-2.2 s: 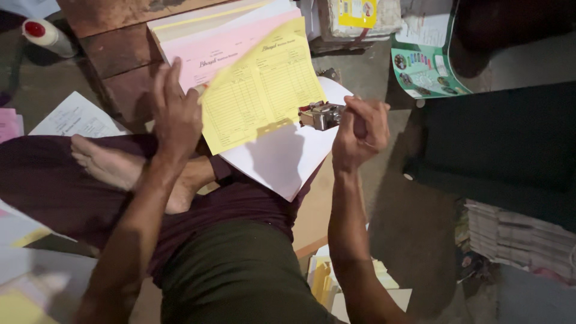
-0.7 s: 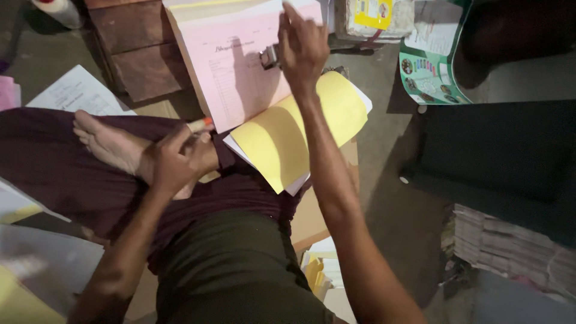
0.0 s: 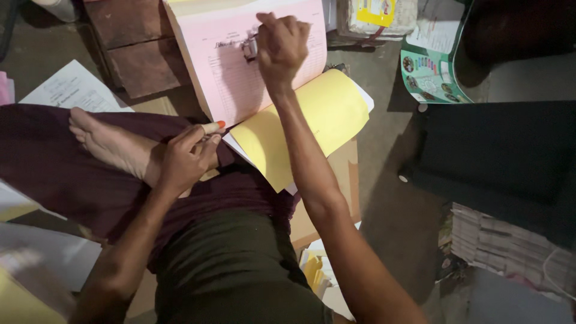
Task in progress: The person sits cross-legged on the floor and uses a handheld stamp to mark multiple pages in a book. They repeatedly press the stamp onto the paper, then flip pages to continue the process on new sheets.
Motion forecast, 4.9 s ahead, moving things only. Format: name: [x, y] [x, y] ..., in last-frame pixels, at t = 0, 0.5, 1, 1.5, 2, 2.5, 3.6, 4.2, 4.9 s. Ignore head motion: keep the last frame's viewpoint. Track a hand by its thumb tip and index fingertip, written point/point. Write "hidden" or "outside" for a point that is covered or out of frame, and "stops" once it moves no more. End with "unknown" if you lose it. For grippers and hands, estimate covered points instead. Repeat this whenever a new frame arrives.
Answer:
metal numbering stamp: [253, 47] [280, 60] [279, 58] [278, 59] [278, 61] [285, 45] [276, 58] [248, 52] [252, 52]
left hand: [217, 139]/[219, 125] [221, 115]/[219, 112] [204, 79]/[186, 43] [206, 8]/outside [218, 3]/outside [218, 83]/[218, 83] [229, 101]/[229, 98] [242, 118]/[241, 109] [243, 110]/[241, 102]
right hand: [259, 18]/[256, 10] [296, 38]/[299, 21] [296, 43]/[299, 26] [293, 45]/[296, 28] [287, 40]/[292, 22] [307, 16]/[309, 6] [292, 27]/[296, 15] [259, 28]/[257, 16] [259, 24]/[257, 17]

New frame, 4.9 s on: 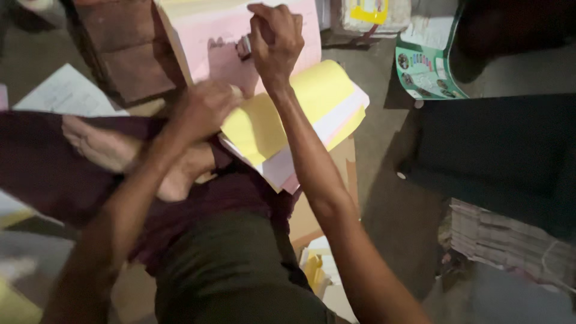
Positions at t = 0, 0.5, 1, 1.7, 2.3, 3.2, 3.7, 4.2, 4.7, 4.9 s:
metal numbering stamp: [247, 47] [247, 44] [259, 23] [256, 43] [256, 39] [250, 41] stops
left hand: [238, 106]/[236, 97] [248, 119]/[242, 118] [233, 89]/[232, 88] [254, 120]/[248, 123] [248, 116]/[249, 113] [202, 65]/[195, 56] [207, 66]/[199, 51] [195, 62]/[193, 68] [207, 67]/[199, 63] [240, 112]/[238, 108]
right hand: [254, 18]/[252, 10] [261, 7]/[264, 6] outside [270, 5]/[273, 3] outside [265, 1]/outside outside outside/[268, 4] outside/[272, 5] [265, 3]/[269, 8]

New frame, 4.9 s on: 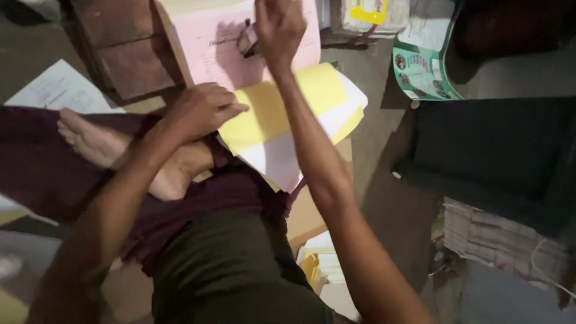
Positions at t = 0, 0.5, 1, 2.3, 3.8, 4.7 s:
metal numbering stamp: [249, 40] [250, 39] [248, 39] [254, 26] [254, 30] [247, 45]
left hand: [239, 115]/[237, 111] [236, 114]/[227, 114] [240, 114]/[239, 107] [209, 66]/[200, 69] [221, 74]/[219, 74] [197, 66]/[190, 61]
right hand: [265, 7]/[268, 12] [263, 5]/[268, 9] [261, 8]/[264, 9] outside/[286, 0] outside/[283, 7] [257, 2]/[263, 2]

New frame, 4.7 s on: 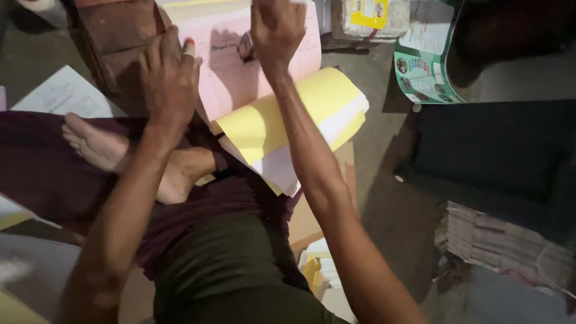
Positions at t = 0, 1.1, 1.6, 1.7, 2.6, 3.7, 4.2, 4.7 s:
metal numbering stamp: [248, 46] [262, 24] [255, 30] [248, 42] [261, 30] [247, 43] [246, 43] [245, 49]
left hand: [197, 67]/[191, 62] [227, 88]/[220, 87] [226, 89]/[223, 83] [240, 119]/[235, 113] [229, 92]/[223, 98] [238, 111]/[237, 108] [234, 103]/[223, 99] [229, 102]/[221, 96]
right hand: [257, 3]/[263, 4] outside outside [257, 2]/[262, 7] outside [259, 12]/[263, 10] [258, 11]/[263, 13] [257, 17]/[260, 15]

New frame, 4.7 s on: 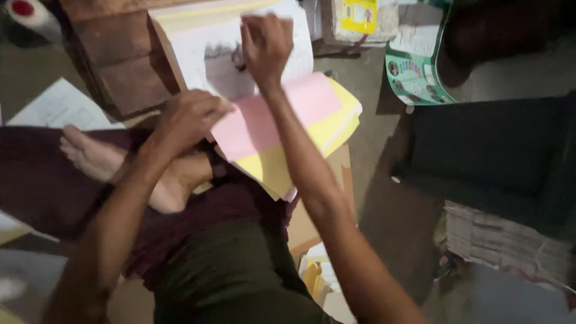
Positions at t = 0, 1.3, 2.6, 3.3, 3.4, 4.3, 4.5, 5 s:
metal numbering stamp: [240, 57] [252, 33] [240, 54] [257, 32] [243, 50] [255, 38] [237, 64] [237, 63]
left hand: [226, 110]/[218, 104] [207, 84]/[202, 82] [196, 79]/[183, 47] [229, 94]/[225, 85] [229, 111]/[224, 102] [220, 106]/[211, 118] [216, 96]/[204, 79] [214, 98]/[199, 79]
right hand: [251, 26]/[255, 24] outside/[278, 8] [245, 28]/[248, 27] outside [255, 15]/[260, 18] outside/[277, 7] [240, 34]/[243, 35] [243, 33]/[246, 35]

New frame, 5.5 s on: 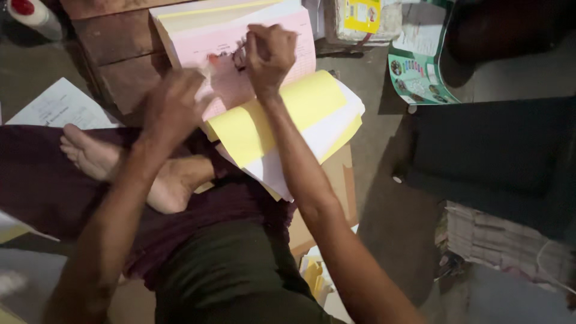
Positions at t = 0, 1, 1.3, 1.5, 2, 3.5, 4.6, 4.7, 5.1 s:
metal numbering stamp: [241, 57] [241, 54] [260, 35] [240, 59] [235, 59] [238, 57] [244, 48] [253, 31] [243, 51]
left hand: [216, 92]/[206, 74] [213, 84]/[200, 66] [230, 101]/[225, 110] [212, 86]/[204, 58] [208, 92]/[200, 69] [202, 81]/[192, 58] [198, 65]/[185, 49] [205, 71]/[201, 57] [197, 63]/[182, 48]
right hand: [247, 28]/[250, 29] [250, 27]/[253, 27] outside [248, 32]/[250, 32] [243, 31]/[245, 32] [247, 29]/[250, 30] [255, 8]/[261, 16] outside/[282, 2] [253, 8]/[259, 12]

